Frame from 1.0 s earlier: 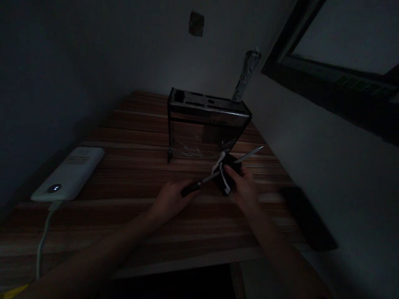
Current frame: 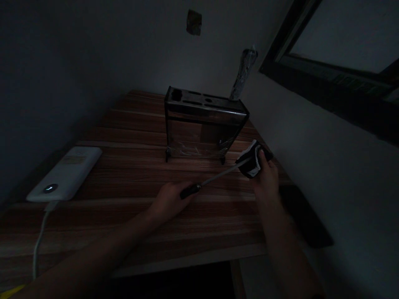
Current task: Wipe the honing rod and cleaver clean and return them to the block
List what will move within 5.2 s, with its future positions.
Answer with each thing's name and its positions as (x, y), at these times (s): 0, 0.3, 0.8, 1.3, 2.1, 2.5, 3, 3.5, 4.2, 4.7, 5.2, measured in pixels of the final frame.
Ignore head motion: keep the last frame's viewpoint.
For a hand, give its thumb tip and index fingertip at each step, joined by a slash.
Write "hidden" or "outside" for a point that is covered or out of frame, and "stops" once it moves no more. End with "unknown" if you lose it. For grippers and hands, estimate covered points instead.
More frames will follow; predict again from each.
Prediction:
black cloth with white trim: (251, 160) (236, 166) (213, 178) (209, 182) (222, 172) (246, 163) (254, 160) (237, 164) (209, 182) (209, 183) (220, 173)
right hand: (261, 151)/(258, 150) (240, 156)/(239, 154) (208, 174)/(211, 169) (202, 181)/(206, 173) (221, 166)/(223, 162) (256, 153)/(255, 151) (265, 151)/(262, 150) (244, 156)/(243, 153) (204, 178)/(207, 172) (203, 178)/(206, 175) (219, 168)/(220, 164)

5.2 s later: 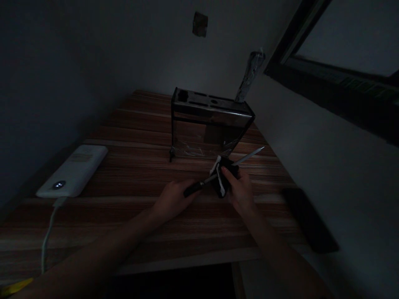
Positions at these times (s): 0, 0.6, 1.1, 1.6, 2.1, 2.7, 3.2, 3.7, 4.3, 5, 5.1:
black-handled steel honing rod: (217, 175) (224, 176) (223, 176) (219, 174) (222, 171) (224, 170) (219, 173) (224, 176) (224, 177) (217, 175) (219, 173)
black cloth with white trim: (224, 174) (253, 163) (252, 163) (229, 172) (211, 183) (214, 183) (228, 172) (255, 163) (256, 162) (224, 174) (220, 178)
right hand: (223, 169)/(224, 165) (265, 154)/(262, 153) (263, 155)/(260, 153) (229, 165)/(229, 161) (205, 180)/(209, 174) (209, 178)/(211, 173) (229, 165)/(229, 162) (266, 154)/(264, 152) (268, 154)/(266, 152) (224, 167)/(225, 165) (218, 172)/(219, 168)

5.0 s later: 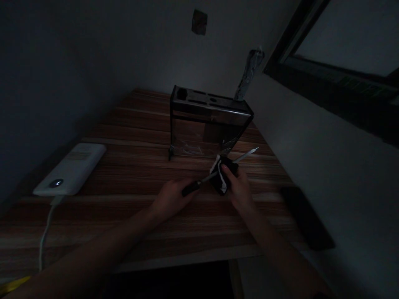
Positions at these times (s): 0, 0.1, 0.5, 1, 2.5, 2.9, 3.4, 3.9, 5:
black-handled steel honing rod: (216, 174) (218, 172) (221, 171) (222, 170) (224, 176) (222, 175) (216, 174) (221, 170) (222, 175)
black cloth with white trim: (223, 173) (219, 176) (210, 183) (213, 182) (257, 162) (250, 163) (221, 175) (210, 184) (251, 163)
right hand: (223, 166)/(224, 163) (217, 170)/(218, 167) (204, 180)/(208, 173) (206, 178)/(210, 173) (269, 153)/(267, 150) (258, 154)/(256, 152) (220, 168)/(221, 165) (204, 180)/(207, 175) (260, 154)/(257, 152)

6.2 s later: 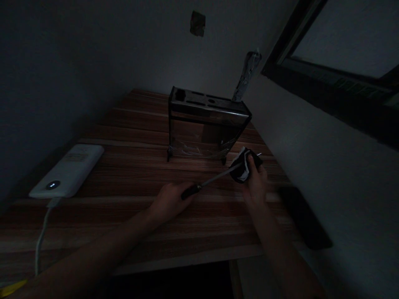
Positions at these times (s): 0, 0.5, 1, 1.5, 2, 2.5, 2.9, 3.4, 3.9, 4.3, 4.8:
black-handled steel honing rod: (219, 175) (219, 172) (221, 170) (220, 170) (217, 173) (219, 174) (216, 174) (213, 173) (213, 168) (202, 128) outside
black cloth with white trim: (243, 165) (214, 179) (210, 184) (217, 178) (246, 164) (257, 161) (261, 161) (274, 161) (267, 161) (254, 165) (250, 169)
left hand: (194, 194)/(197, 188) (192, 193)/(196, 188) (192, 193)/(196, 188) (194, 191)/(197, 186) (194, 190)/(197, 185) (192, 190)/(195, 183) (190, 188)/(194, 181) (185, 186)/(190, 178) (189, 184)/(192, 179) (161, 151)/(162, 143) unknown
right hand: (250, 157)/(249, 155) (213, 173)/(213, 170) (205, 178)/(209, 174) (216, 171)/(217, 168) (250, 155)/(249, 153) (262, 153)/(262, 152) (267, 154)/(267, 152) (280, 155)/(278, 153) (272, 153)/(271, 149) (258, 155)/(255, 153) (254, 155)/(249, 154)

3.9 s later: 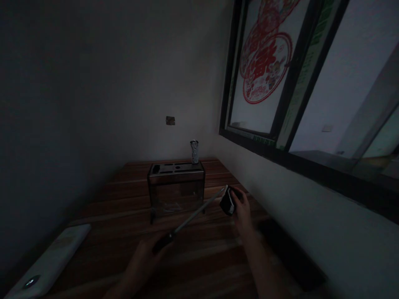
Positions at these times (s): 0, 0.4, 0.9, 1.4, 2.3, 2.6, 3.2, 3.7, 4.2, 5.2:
black-handled steel honing rod: (190, 219) (171, 188) (133, 125) (150, 124) (168, 131) (169, 132) (169, 133) (175, 145) (175, 154) (178, 167)
black cloth with white trim: (229, 200) (220, 206) (219, 212) (217, 220) (196, 230) stops
left hand: (169, 243)/(173, 236) (140, 215)/(141, 208) (102, 134)/(93, 127) (143, 99)/(131, 99) (160, 112)/(161, 106) (163, 113)/(161, 107) (163, 116)/(163, 110) (168, 126)/(170, 121) (169, 138)/(171, 133) (175, 165)/(177, 161)
right hand: (232, 193)/(234, 189) (224, 197)/(223, 195) (221, 198)/(219, 197) (216, 205)/(215, 202) (202, 225)/(193, 213) (205, 213)/(201, 208) (205, 209)/(206, 196) (205, 205)/(207, 191) (204, 194)/(206, 182) (203, 198)/(204, 185)

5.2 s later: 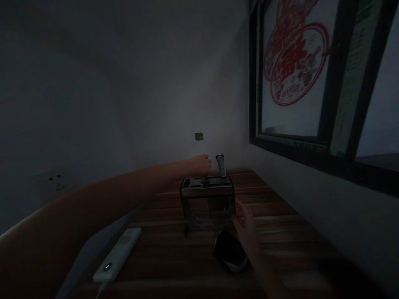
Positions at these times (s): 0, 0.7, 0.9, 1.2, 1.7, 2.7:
left hand: (204, 179)/(205, 175) (207, 175)/(206, 176) (207, 175)/(207, 176) (207, 175)/(209, 176) (226, 183)/(226, 179) (218, 241)/(222, 244)
right hand: (235, 216)/(235, 201) (235, 216)/(236, 202) (235, 216)/(236, 202) (235, 217)/(235, 202) (235, 216)/(236, 201) (224, 179)/(215, 178)

